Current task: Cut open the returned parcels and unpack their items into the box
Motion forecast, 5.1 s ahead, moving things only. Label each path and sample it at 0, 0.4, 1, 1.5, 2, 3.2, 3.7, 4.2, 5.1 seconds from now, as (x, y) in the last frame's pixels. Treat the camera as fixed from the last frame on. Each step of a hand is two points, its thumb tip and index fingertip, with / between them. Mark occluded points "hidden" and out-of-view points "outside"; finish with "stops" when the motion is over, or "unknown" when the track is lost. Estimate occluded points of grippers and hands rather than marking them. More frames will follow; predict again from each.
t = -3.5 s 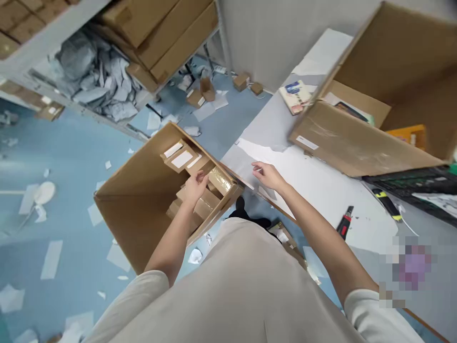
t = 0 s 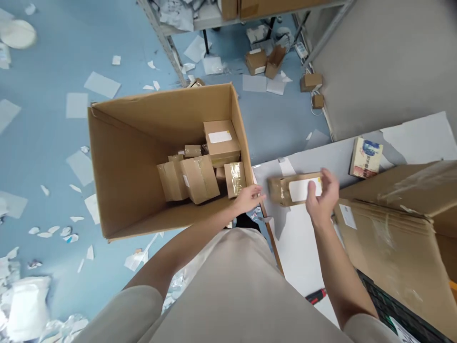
narrow cardboard parcel with yellow tape: (235, 179) (233, 179) (226, 175) (203, 173) (249, 215) (307, 208) (300, 211) stops
larger taped cardboard parcel with label: (200, 179) (200, 179) (200, 179) (200, 179) (200, 179) (200, 179) (200, 179) (198, 178) (177, 169)
right hand: (306, 184)/(316, 172) (229, 168)/(227, 158) (227, 167)/(233, 160) (213, 188)/(218, 175) (297, 248)/(291, 220) unknown

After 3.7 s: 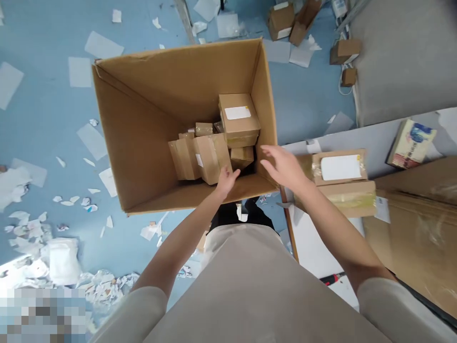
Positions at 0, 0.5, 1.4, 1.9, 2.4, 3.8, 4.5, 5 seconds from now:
larger taped cardboard parcel with label: (212, 157) (211, 156) (191, 144) (170, 133) outside (358, 269) (354, 276) (357, 266)
left hand: (241, 170)/(235, 166) (221, 171)/(223, 173) (168, 148)/(167, 148) (142, 143)/(134, 134) unknown
right hand: (265, 162)/(261, 148) (212, 144)/(209, 136) (213, 156)/(218, 146) (222, 156)/(220, 157) outside (356, 325)/(347, 300) (363, 321)/(341, 304) (371, 308)/(347, 291)

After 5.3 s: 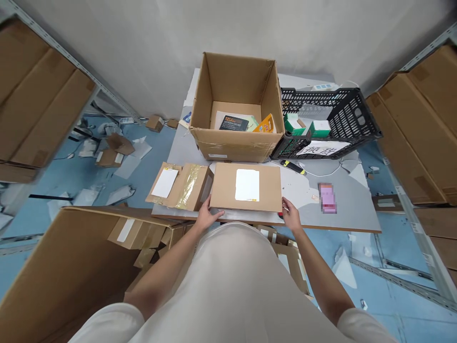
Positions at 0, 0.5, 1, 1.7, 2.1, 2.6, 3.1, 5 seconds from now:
left hand: (223, 209)/(214, 195) (217, 200)/(216, 197) (218, 179)/(216, 187) (216, 205)/(210, 191) (216, 197)/(215, 195) (217, 184)/(215, 192) (217, 214)/(216, 205) (231, 201)/(233, 191)
right hand: (281, 205)/(280, 196) (273, 205)/(272, 201) (274, 181)/(277, 191) (281, 203)/(280, 193) (274, 202)/(273, 200) (275, 188)/(275, 195) (272, 218)/(272, 204) unknown

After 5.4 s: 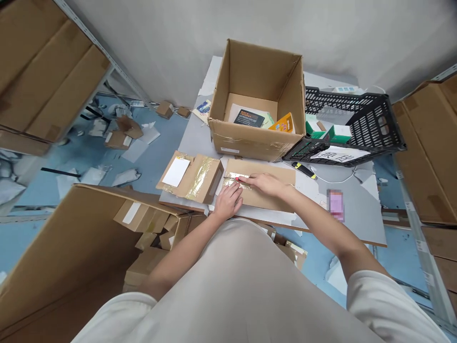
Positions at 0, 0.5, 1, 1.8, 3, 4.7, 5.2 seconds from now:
red and black utility knife: (244, 178) (244, 179) (245, 179) (314, 196) (305, 205) (299, 194) (292, 190)
left hand: (241, 199)/(243, 190) (240, 199)/(243, 190) (240, 199)/(243, 189) (240, 199)/(243, 190) (252, 205)/(243, 181) (228, 176)/(228, 174) (239, 206)/(234, 201)
right hand: (253, 185)/(238, 180) (254, 184)/(238, 180) (255, 184)/(239, 181) (329, 204)/(307, 194) (307, 211)/(306, 196) (300, 193)/(300, 190) (293, 193)/(288, 188)

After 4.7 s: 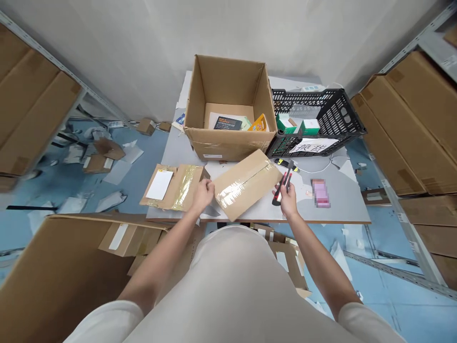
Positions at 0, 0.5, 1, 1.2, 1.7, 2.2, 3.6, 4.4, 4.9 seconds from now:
red and black utility knife: (281, 187) (274, 184) (277, 226) (285, 216) (285, 168) (293, 197) (293, 213) (284, 202) (286, 187)
left hand: (212, 180)/(213, 179) (226, 208)/(222, 204) (235, 166)/(233, 152) (229, 170)/(223, 159) (221, 196)/(209, 189) (244, 201)/(236, 174) (245, 202)/(234, 174) (220, 200)/(207, 187) (212, 184)/(212, 189)
right hand: (281, 185)/(282, 183) (275, 186)/(271, 183) (279, 222)/(275, 218) (286, 212)/(284, 208) (285, 170)/(283, 167) (292, 197)/(293, 186) (292, 218)/(291, 202) (282, 201)/(282, 198) (285, 186)/(285, 185)

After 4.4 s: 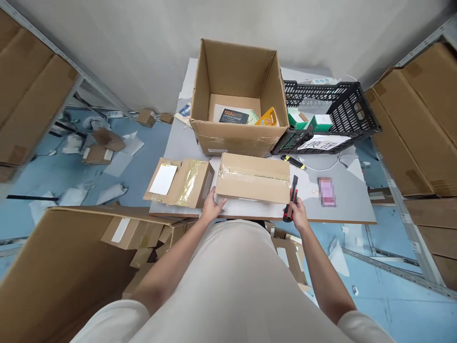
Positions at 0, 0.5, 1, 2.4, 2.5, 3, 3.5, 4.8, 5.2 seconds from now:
larger taped cardboard parcel with label: (253, 178) (252, 189) (252, 180) stops
red and black utility knife: (291, 201) (295, 186) (294, 182) (295, 179) (294, 173) (243, 176) (239, 176) (302, 196) (306, 195)
left hand: (226, 197)/(213, 183) (219, 180)/(218, 185) (219, 181)/(220, 179) (233, 192)/(225, 178) (234, 195)/(234, 187) (235, 194)/(237, 188) (234, 194)/(237, 188) (248, 206)/(243, 185) (256, 202)/(246, 176)
right hand: (290, 200)/(289, 196) (294, 185)/(293, 183) (293, 182)/(292, 181) (293, 182)/(293, 177) (289, 180)/(288, 172) (251, 181)/(234, 176) (247, 180)/(230, 177) (304, 199)/(301, 185) (305, 197)/(297, 184)

